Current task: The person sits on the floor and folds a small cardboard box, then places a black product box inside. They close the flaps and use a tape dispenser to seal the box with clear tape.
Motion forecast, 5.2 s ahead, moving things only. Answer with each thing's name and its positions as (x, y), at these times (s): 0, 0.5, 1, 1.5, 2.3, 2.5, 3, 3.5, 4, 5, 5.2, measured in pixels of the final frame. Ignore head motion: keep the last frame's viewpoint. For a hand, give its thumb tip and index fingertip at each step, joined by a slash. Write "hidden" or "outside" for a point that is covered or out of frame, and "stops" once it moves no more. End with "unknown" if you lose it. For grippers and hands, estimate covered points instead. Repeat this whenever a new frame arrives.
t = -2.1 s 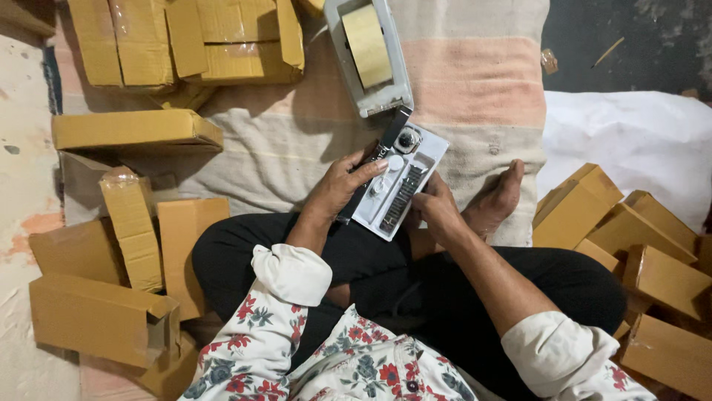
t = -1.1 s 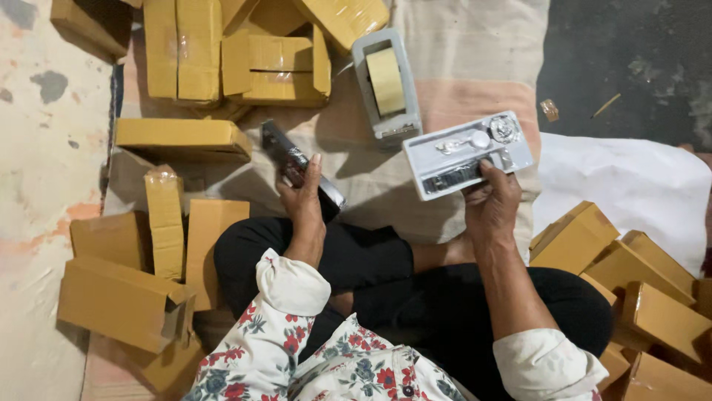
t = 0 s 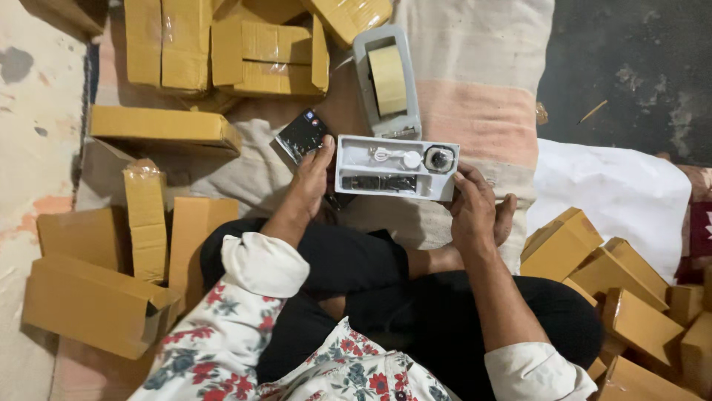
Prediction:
white tray with smartwatch and accessories: (397, 168) (409, 170) (407, 172) (408, 173) (409, 173) (408, 173) (409, 176) (411, 180) (422, 187) (425, 160) (415, 167)
left hand: (330, 140)/(348, 145) (346, 139)/(362, 147) (345, 136)/(361, 148) (347, 138)/(363, 150) (346, 139)/(362, 150) (346, 139)/(362, 150) (347, 143)/(361, 154) (353, 149)/(367, 159) (396, 193)/(402, 179) (355, 147)/(282, 122) (348, 150)/(285, 124)
right hand: (464, 176)/(451, 164) (500, 181)/(467, 164) (478, 179)/(463, 165) (477, 178)/(464, 166) (476, 180)/(465, 169) (477, 181)/(463, 169) (476, 180)/(464, 169) (481, 182)/(468, 170) (458, 187)/(451, 166) (450, 170)/(440, 165) (440, 177)/(433, 170)

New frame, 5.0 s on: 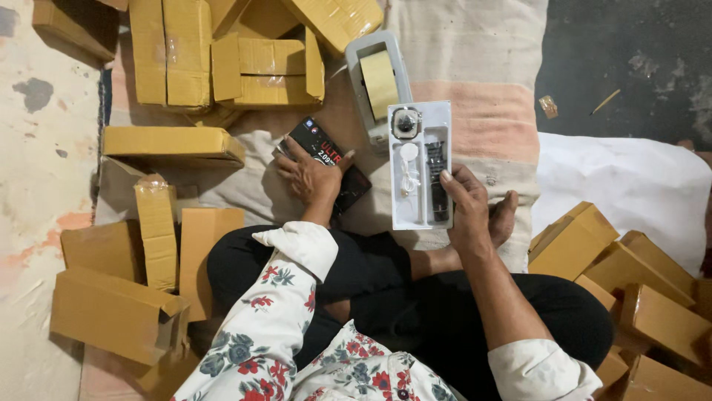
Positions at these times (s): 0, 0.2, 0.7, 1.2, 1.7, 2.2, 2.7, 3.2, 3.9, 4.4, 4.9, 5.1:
black smartwatch box lid: (323, 165) (322, 166) (335, 179) (373, 197) (353, 197) (374, 201) (380, 197) (411, 155) (411, 154) (393, 161) (392, 174) (393, 176)
white tray with smartwatch and accessories: (421, 166) (412, 174) (407, 179) (408, 188) (393, 191) (402, 195) hidden hidden hidden hidden (372, 192) (375, 181)
left hand: (353, 157)/(281, 137) (346, 160)/(285, 139) (338, 164)/(337, 154) (358, 151)/(368, 153) (342, 145)/(378, 150) (344, 150)/(370, 168) (360, 153)/(368, 171) (378, 194)/(381, 197) (374, 195)/(371, 196) (362, 174)/(387, 166) (372, 180)/(392, 162) (370, 176)/(394, 165)
right hand: (445, 175)/(436, 170) (436, 182)/(429, 175) (429, 185)/(424, 181) (418, 192)/(412, 192) (419, 196)/(409, 193) (401, 209)/(402, 204) (409, 202)/(392, 198) (404, 206)/(413, 174) (407, 194)/(417, 169) (416, 193)/(399, 194) (384, 233)/(417, 176) (386, 231)/(416, 173)

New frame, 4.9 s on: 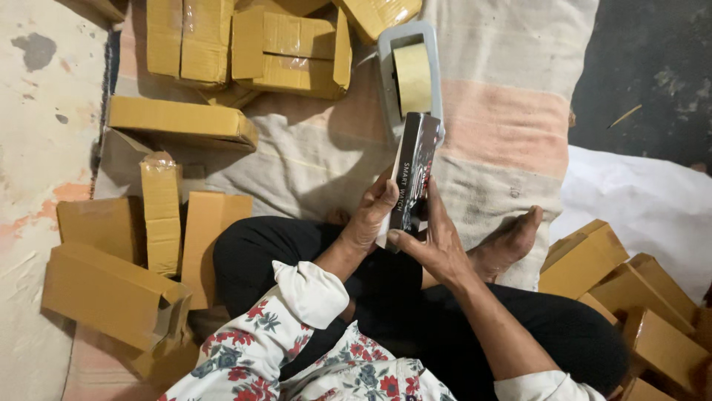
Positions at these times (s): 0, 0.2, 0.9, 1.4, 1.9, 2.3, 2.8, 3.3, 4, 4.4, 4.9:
black smartwatch box lid: (412, 178) (413, 178) (411, 181) (384, 153) (423, 170) (449, 161) (434, 161) stops
small brown cardboard box: (214, 245) (214, 245) (214, 245) (214, 245) (214, 245) (214, 245) (214, 245) (214, 245) (214, 245) (214, 245) (209, 212)
left hand: (392, 184)/(413, 164) (389, 179)/(414, 168) (401, 196)/(415, 167) (367, 163)/(381, 151) (411, 187)/(420, 178) (368, 176)/(374, 174) (274, 180)/(271, 183) (261, 132)/(257, 141) (171, 191)/(164, 189) (191, 194)/(174, 186) (223, 183)/(221, 179)
right hand: (396, 239)/(435, 181) (399, 238)/(436, 178) (391, 241)/(424, 196) (429, 212)/(435, 188) (452, 201)/(457, 187) (485, 188)/(519, 179) (416, 228)/(422, 219) (411, 233)/(416, 224) (413, 223)/(420, 211) (419, 217)/(414, 203) (411, 220)/(412, 205)

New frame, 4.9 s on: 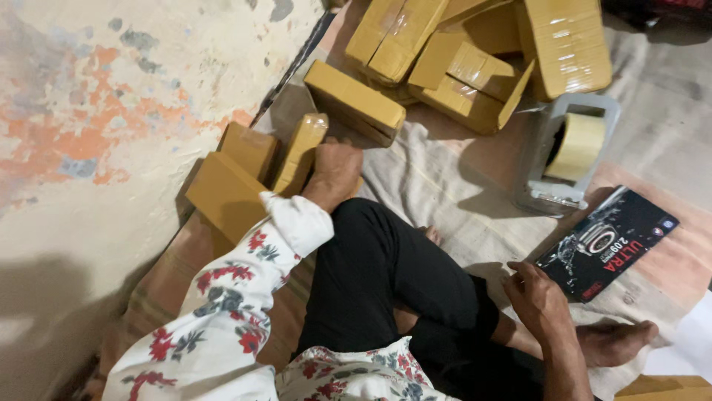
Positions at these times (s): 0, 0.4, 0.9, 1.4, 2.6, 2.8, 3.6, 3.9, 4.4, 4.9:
black smartwatch box lid: (606, 244) (606, 244) (606, 244) (606, 244) (606, 244) (606, 244) (611, 224) (625, 229) (461, 272) (472, 252)
small brown cardboard box: (332, 182) (369, 143) (472, 263) (480, 263) (469, 264) (467, 272) (439, 261) (442, 263) (457, 275) (478, 254)
left hand: (352, 163)/(351, 159) (326, 93)/(327, 83) (495, 233)/(482, 195) (436, 203)/(456, 183) (462, 195)/(446, 199) (462, 202)/(446, 205) (419, 202)/(406, 207) (424, 206)/(411, 212) (432, 215)/(428, 214) (453, 190)/(441, 190)
right hand: (508, 279)/(513, 265) (505, 281)/(508, 263) (512, 267)/(512, 239) (539, 263)/(541, 233) (482, 294)/(520, 242) (469, 321)/(522, 243) (569, 244)/(633, 250) (614, 265)/(627, 243) (470, 307)/(484, 273) (481, 284)/(497, 266)

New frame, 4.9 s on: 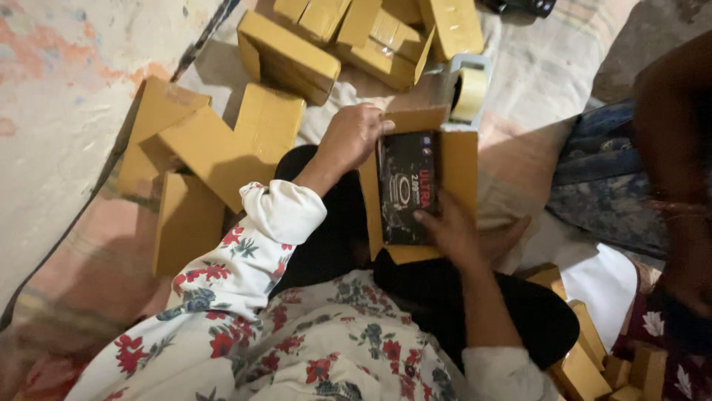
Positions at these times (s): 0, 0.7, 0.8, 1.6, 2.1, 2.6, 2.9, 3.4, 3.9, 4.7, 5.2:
black smartwatch box lid: (408, 187) (404, 154) (407, 155) (426, 142) (421, 147) (427, 148) hidden hidden hidden hidden hidden
small brown cardboard box: (417, 187) (410, 153) (414, 154) (429, 147) (425, 149) (432, 149) (435, 158) (470, 147) (401, 121) (404, 139) (397, 140)
left hand: (389, 129)/(375, 131) (368, 123)/(370, 117) (369, 126)/(372, 120) (396, 152)/(394, 117) (384, 126)/(398, 101) (405, 172)/(402, 113) (413, 169)/(440, 125) (458, 184)/(476, 115) (412, 135)/(374, 106) (403, 178)/(406, 118) (409, 200)/(425, 136)
right hand: (417, 216)/(427, 198) (432, 186)/(447, 181) (436, 186)/(446, 188) (450, 165)/(477, 146) (469, 166)/(475, 149) (437, 198)/(463, 149) (441, 182)/(484, 147) (546, 185)/(542, 165) (430, 150)/(431, 137) (476, 123)/(478, 125) (455, 106)/(456, 114)

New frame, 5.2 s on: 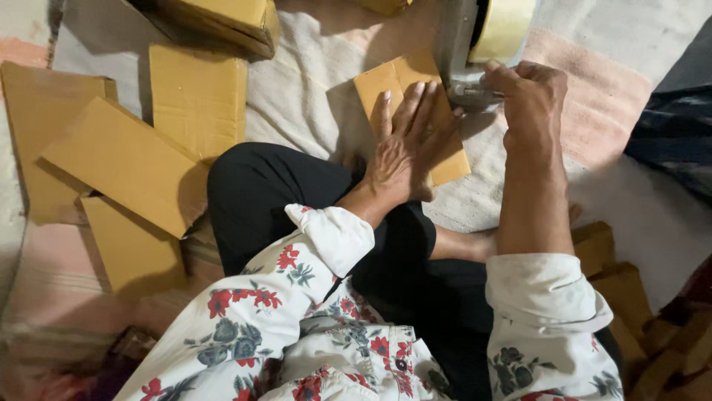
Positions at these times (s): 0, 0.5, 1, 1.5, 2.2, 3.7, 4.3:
small brown cardboard box: (412, 120) (412, 124) (418, 120) (420, 120) (427, 123) (440, 132) (427, 131)
strip of clear tape: (485, 74) (485, 112) (488, 117) (496, 120) (499, 118) (463, 155) (436, 141)
left hand: (427, 198)/(451, 114) (436, 194)/(452, 104) (437, 194)/(464, 104) (440, 192)/(473, 104) (492, 128)/(477, 115) (478, 138)/(471, 144) (433, 134)/(436, 124)
right hand: (496, 67)/(498, 78) (487, 126)/(484, 141) (479, 137)/(476, 145) (488, 137)/(498, 126) (490, 138)/(488, 141) (466, 165)/(492, 154) (430, 153)/(467, 149)

